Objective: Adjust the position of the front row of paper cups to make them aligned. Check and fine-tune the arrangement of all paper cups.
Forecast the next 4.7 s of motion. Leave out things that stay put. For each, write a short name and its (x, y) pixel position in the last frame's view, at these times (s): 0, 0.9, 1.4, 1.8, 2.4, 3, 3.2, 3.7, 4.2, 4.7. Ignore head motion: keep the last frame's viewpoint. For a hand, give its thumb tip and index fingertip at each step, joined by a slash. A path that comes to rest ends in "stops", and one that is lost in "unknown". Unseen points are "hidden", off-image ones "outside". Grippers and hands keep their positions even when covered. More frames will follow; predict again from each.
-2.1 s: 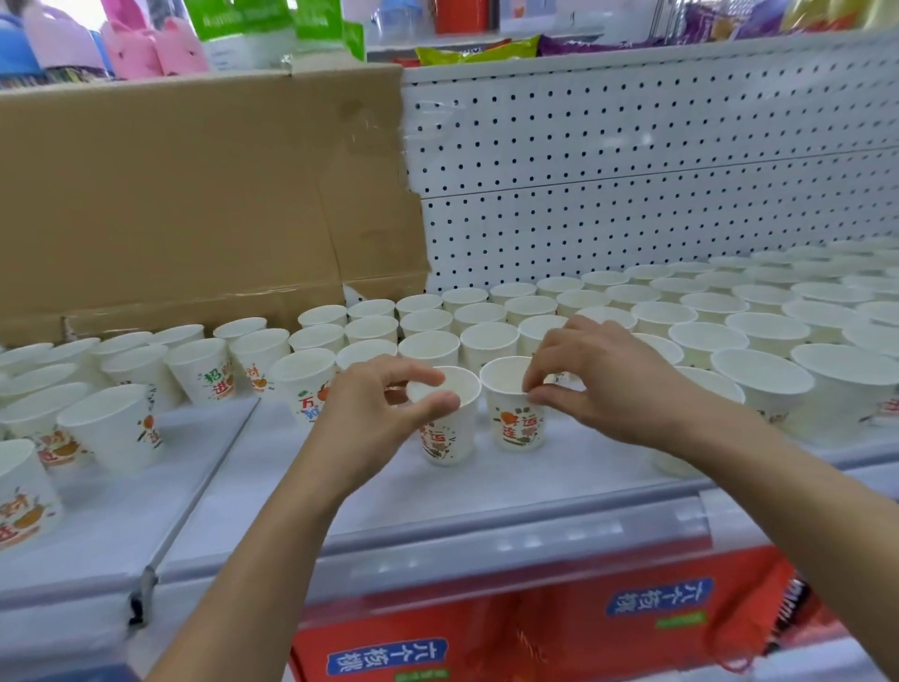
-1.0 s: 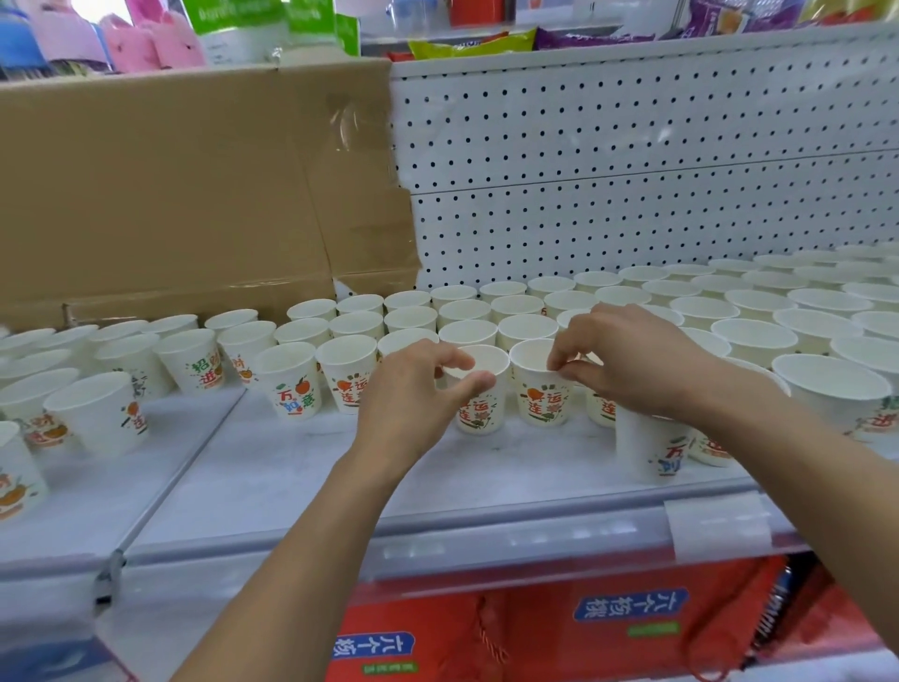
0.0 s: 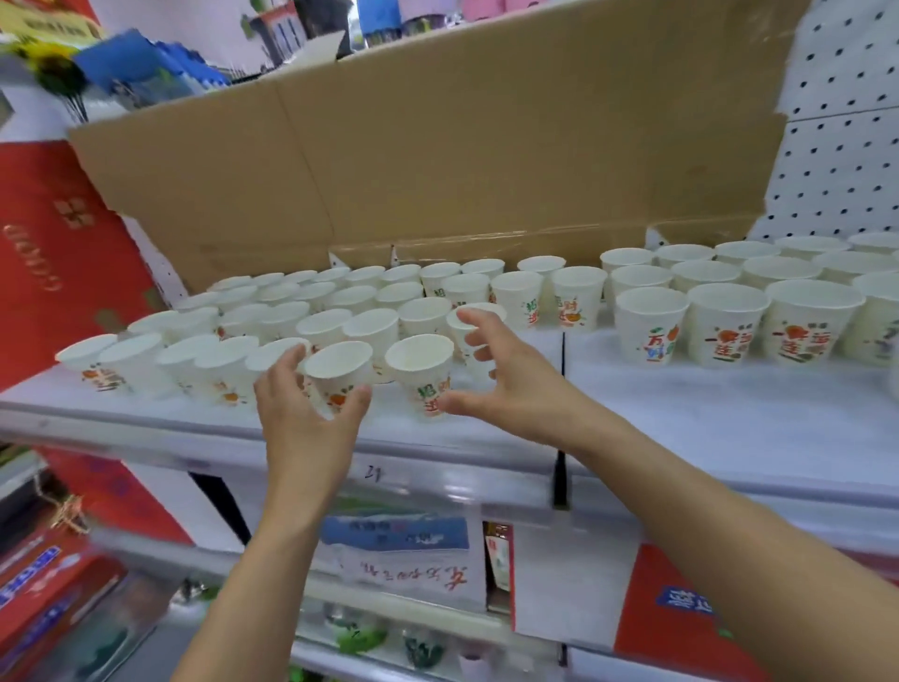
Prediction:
white printed paper cup: (339, 377) (647, 377) (770, 371) (786, 359) (741, 351) stops
white printed paper cup: (423, 373) (777, 369) (878, 375) (886, 358) (871, 348) stops
white printed paper cup: (475, 335) (475, 335) (475, 335) (475, 335) (475, 335) (533, 347) (645, 356) (647, 359) (650, 360) (661, 359)
white printed paper cup: (427, 328) (427, 328) (427, 328) (427, 328) (427, 328) (439, 336) (487, 362) (558, 378) (576, 375) (618, 378)
white printed paper cup: hidden (381, 343) (381, 343) (381, 343) (381, 343) (350, 337) (335, 388) stops
left hand: (363, 383)/(305, 342) (690, 382)/(625, 310) (752, 366)/(732, 322) (775, 354)/(773, 341) (599, 326)/(581, 279) (430, 341)/(441, 335) (475, 337)/(484, 328) (544, 349)/(554, 338) (564, 359)/(568, 336) (605, 361)/(611, 351)
right hand: (435, 399)/(455, 307) (738, 372)/(764, 301) (858, 377)/(849, 349) (882, 361)/(876, 351) (692, 331)/(677, 295) (556, 342)/(554, 350) (664, 344)/(651, 343) (707, 341)/(659, 333) (670, 340)/(664, 342) (670, 364)/(651, 304)

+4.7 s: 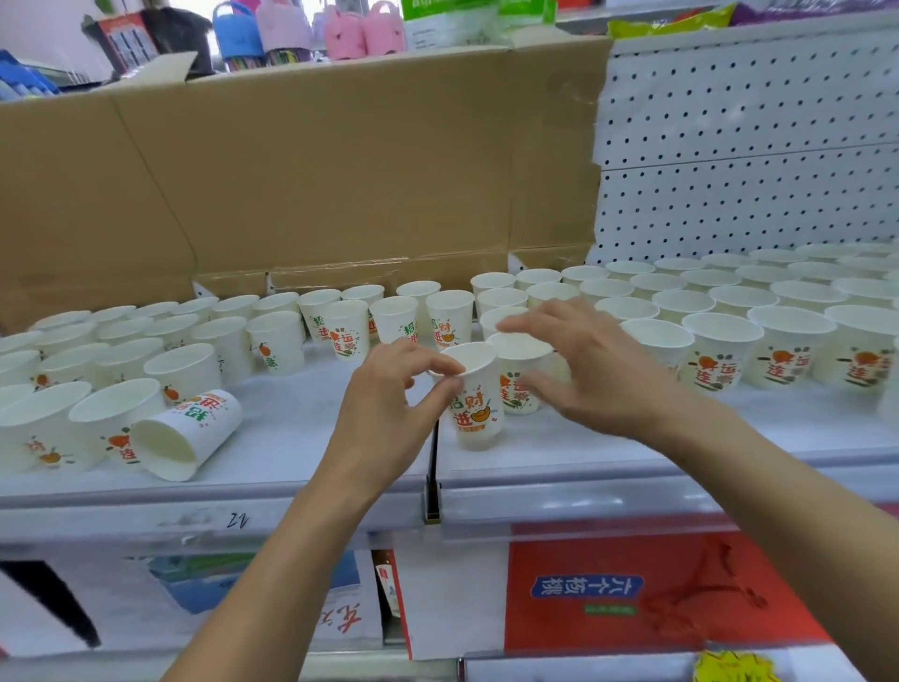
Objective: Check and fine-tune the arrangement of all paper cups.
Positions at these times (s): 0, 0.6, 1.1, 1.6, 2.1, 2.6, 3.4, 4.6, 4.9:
white printed paper cup: (520, 371) (505, 332) stops
white printed paper cup: (473, 392) (734, 397) (844, 385) (857, 377) (839, 376) hidden hidden hidden hidden
white printed paper cup: (395, 319) (395, 319) (395, 319) (395, 319) (395, 319) (397, 323) (353, 355) (353, 355) (363, 340)
white printed paper cup: (451, 318) (451, 318) (451, 318) (451, 318) (451, 318) (445, 315) (415, 340) (415, 340) (416, 330)
white printed paper cup: hidden hidden (385, 293) (385, 293) (385, 293) (376, 296) (365, 301) (388, 285) (388, 285)
left hand: (461, 378)/(465, 368) (740, 397)/(754, 379) (750, 372)/(735, 326) (767, 372)/(760, 316) (661, 366)/(646, 312) (382, 316)/(393, 292) (362, 298)/(367, 294) (358, 313)/(378, 293) (366, 341)/(379, 305)
right hand: (516, 375)/(497, 324) (737, 405)/(742, 405) (854, 392)/(852, 386) (874, 377)/(857, 368) (803, 362)/(801, 344) (440, 295)/(435, 286) (396, 295)/(403, 292) (385, 301)/(388, 287) (398, 331)/(399, 302)

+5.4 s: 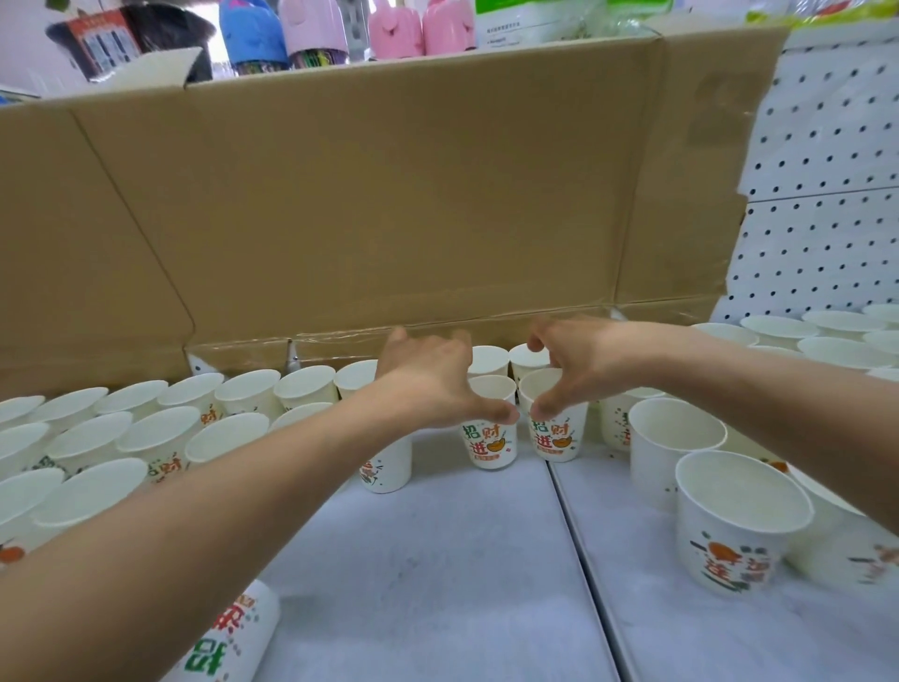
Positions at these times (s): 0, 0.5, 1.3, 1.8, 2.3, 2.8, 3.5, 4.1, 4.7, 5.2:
white printed paper cup: (229, 636) (229, 636) (229, 636) (229, 636) (229, 636) (229, 636) (322, 599) (559, 532) (595, 498) (591, 489)
white printed paper cup: (385, 463) (385, 463) (463, 401) (584, 469) (593, 472) stops
white printed paper cup: (318, 457) (318, 457) (368, 451) (490, 481) (506, 469) (503, 455) stops
white printed paper cup: hidden hidden hidden hidden (49, 648) (49, 648) (156, 616) (424, 589) (502, 568) (527, 548)
left hand: (523, 408)/(470, 360) (457, 349)/(426, 346) (399, 438)/(370, 383) (546, 472)/(474, 388) (546, 472)/(473, 402) (184, 680)/(154, 601) (158, 640)/(60, 560) (484, 615)/(399, 486) (544, 606)/(470, 472) (573, 596)/(486, 463)
right hand: (527, 416)/(527, 347) (483, 396)/(483, 347) (449, 402)/(452, 326) (575, 488)/(547, 391) (557, 459)/(562, 390) (315, 667)/(237, 580) outside/(224, 579) (545, 627)/(542, 496) (653, 541)/(623, 531) (664, 542)/(624, 521)

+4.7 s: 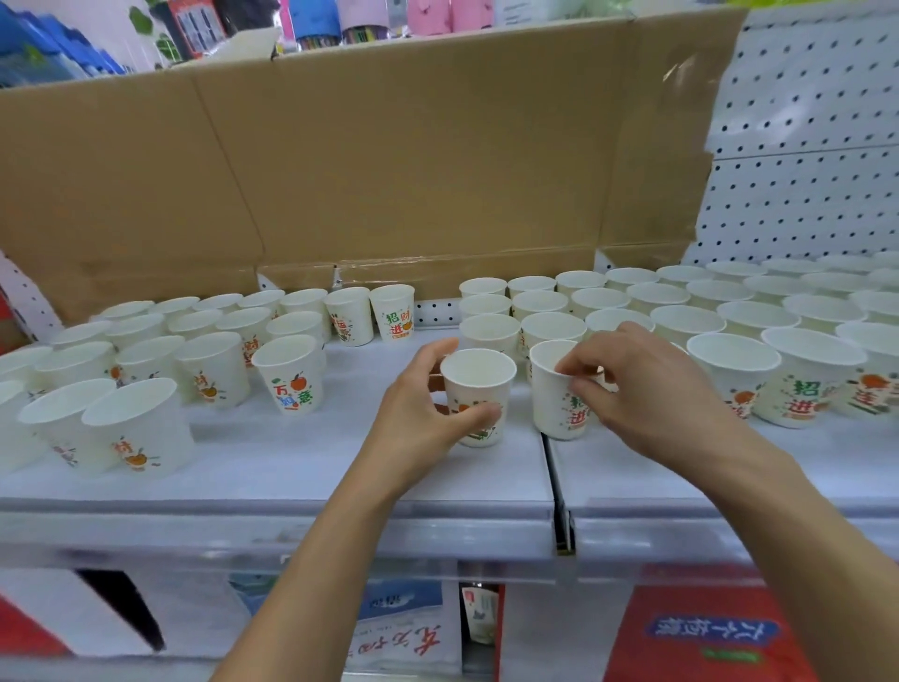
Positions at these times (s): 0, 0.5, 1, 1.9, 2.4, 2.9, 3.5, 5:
white printed paper cup: (562, 388) (562, 386) (617, 369) stops
white printed paper cup: (478, 397) (496, 387) stops
white printed paper cup: (140, 423) (140, 423) (140, 423) (205, 417) (448, 413) (848, 412) (888, 425) outside
white printed paper cup: (289, 373) (289, 373) (289, 373) (293, 388) (535, 372) outside outside hidden
left hand: (499, 409)/(460, 334) (520, 408)/(472, 331) (375, 415)/(333, 364) (225, 417)/(179, 368) (487, 421)/(424, 346) outside/(804, 342) outside/(852, 384) outside/(838, 371)
right hand: (573, 371)/(555, 367) (579, 371)/(557, 362) (419, 397)/(413, 349) (268, 405)/(298, 344) (513, 409)/(549, 396) outside outside outside/(887, 368)

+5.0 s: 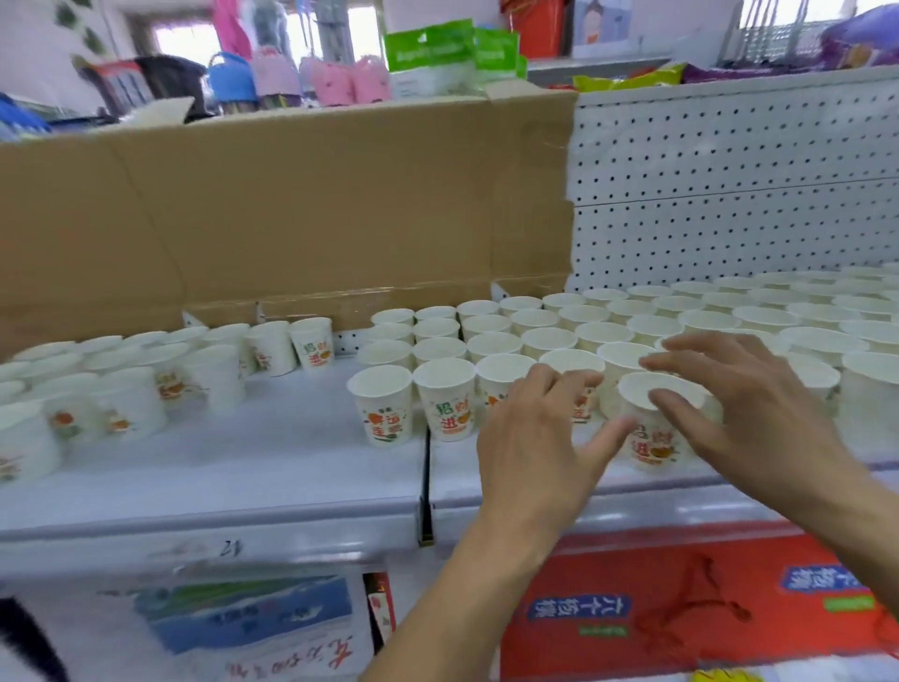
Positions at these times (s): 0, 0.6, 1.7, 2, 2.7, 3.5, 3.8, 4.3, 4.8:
white printed paper cup: (271, 346) (271, 346) (296, 339) (295, 335) (293, 328) stops
white printed paper cup: (312, 342) (312, 342) (336, 335) (333, 323) stops
white printed paper cup: (215, 375) (215, 375) (215, 375) (207, 373) (315, 359) (287, 344) stops
white printed paper cup: hidden hidden hidden (146, 365) (260, 367) (265, 349) stops
white printed paper cup: hidden hidden (66, 369) (66, 369) hidden hidden (74, 402) (206, 403) (302, 385)
white printed paper cup: hidden hidden hidden outside outside outside (1, 440) (125, 435) (257, 391)
left hand: (638, 412)/(605, 373) (191, 338)/(203, 333) (285, 319)/(295, 309) (175, 345)/(172, 350) (265, 359)/(272, 355) (124, 346)/(137, 326) (16, 422)/outside (130, 425)/(126, 372) (260, 396)/(251, 342)
right hand: (658, 404)/(646, 369) (282, 329)/(276, 323) (324, 324)/(326, 316) (206, 362)/(206, 350) (325, 351)/(323, 349) (151, 371)/(156, 326) (64, 402)/(96, 344) (200, 404)/(200, 357) (287, 379)/(296, 355)

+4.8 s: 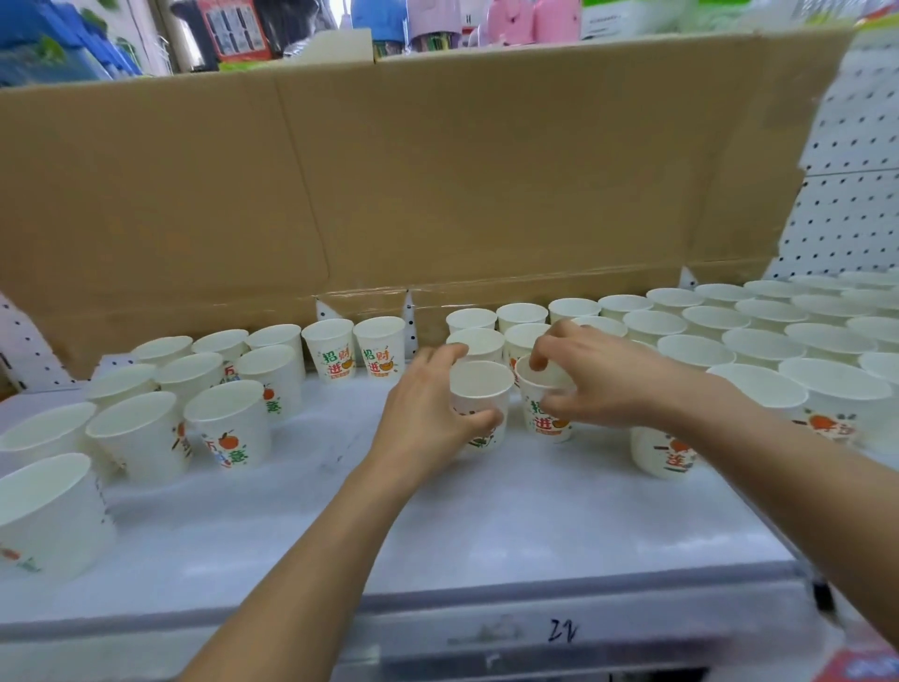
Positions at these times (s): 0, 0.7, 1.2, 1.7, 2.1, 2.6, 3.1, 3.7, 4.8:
white printed paper cup: (51, 515) (51, 515) (49, 512) (327, 457) (725, 469) (885, 461) (894, 470) outside hidden
white printed paper cup: (230, 423) (230, 423) (221, 432) (425, 421) (847, 424) outside outside outside hidden
left hand: (501, 411)/(466, 341) (257, 439)/(202, 391) (91, 476)/outside (365, 454)/(280, 384) (863, 499)/(731, 380) outside/(889, 388) outside outside (382, 459)/(365, 402)
right hand: (536, 390)/(529, 358) (294, 431)/(284, 362) (168, 432)/(206, 365) (395, 429)/(408, 352) (842, 441)/(851, 353) outside outside outside (418, 477)/(400, 446)

